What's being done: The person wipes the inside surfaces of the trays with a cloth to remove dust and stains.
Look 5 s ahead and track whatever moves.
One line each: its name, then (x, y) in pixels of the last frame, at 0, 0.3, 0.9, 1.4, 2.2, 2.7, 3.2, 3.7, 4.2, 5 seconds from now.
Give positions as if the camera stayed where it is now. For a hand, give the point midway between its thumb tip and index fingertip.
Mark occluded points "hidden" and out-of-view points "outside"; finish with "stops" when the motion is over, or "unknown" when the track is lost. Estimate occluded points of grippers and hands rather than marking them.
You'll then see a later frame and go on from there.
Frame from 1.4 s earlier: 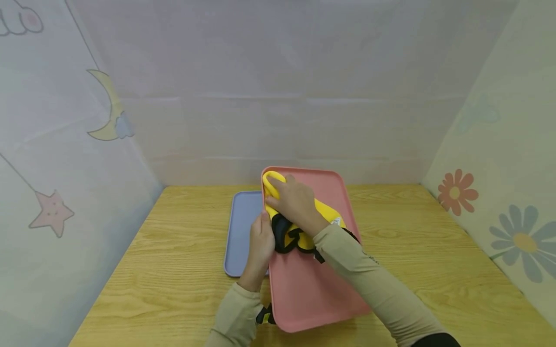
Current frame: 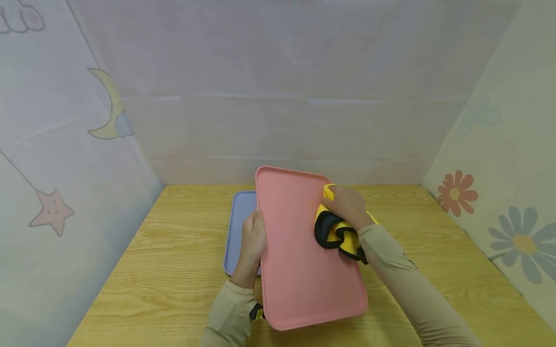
yellow and black cloth: (341, 227) (335, 227) (316, 227) (295, 228) (312, 228) (333, 228) (337, 230) (327, 232) (309, 231) (291, 234)
right hand: (332, 194) (328, 197) (307, 198) (275, 198) (295, 201) (322, 198) (329, 198) (317, 201) (299, 201) (274, 203)

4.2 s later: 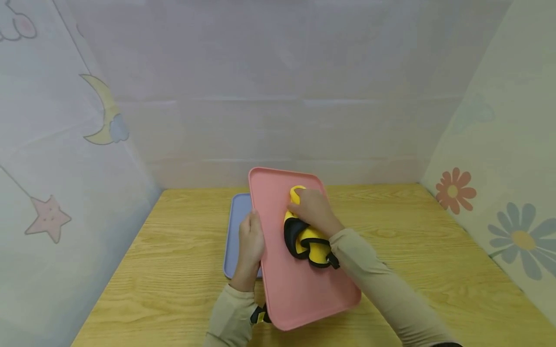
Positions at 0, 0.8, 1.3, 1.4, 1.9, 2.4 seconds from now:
yellow and black cloth: (308, 232) (290, 236) (293, 240) (295, 240) (318, 239) (337, 241)
right hand: (297, 202) (272, 205) (268, 212) (271, 211) (300, 210) (324, 215)

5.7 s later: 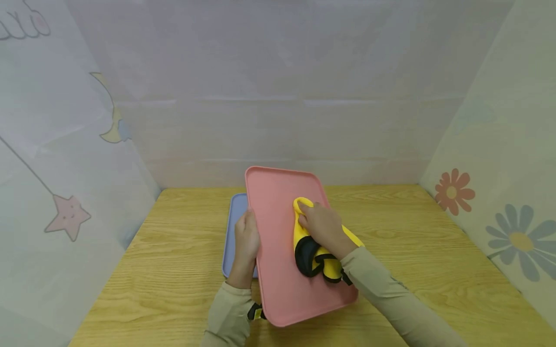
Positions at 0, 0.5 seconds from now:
yellow and black cloth: (321, 245) (334, 243)
right hand: (307, 214) (324, 214)

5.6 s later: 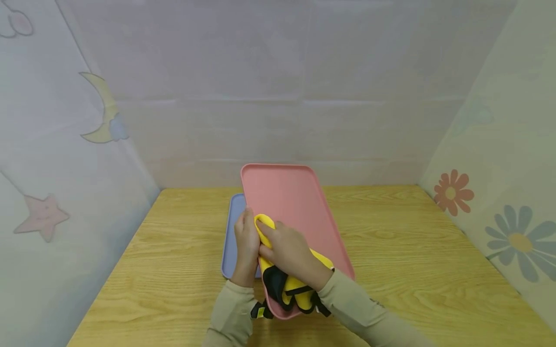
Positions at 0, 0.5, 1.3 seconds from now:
yellow and black cloth: (291, 270) (300, 267) (333, 254)
right hand: (264, 235) (276, 231) (319, 221)

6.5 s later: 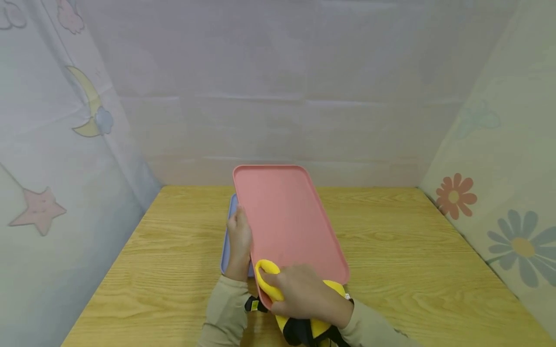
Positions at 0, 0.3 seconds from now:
right hand: (271, 292) (279, 311)

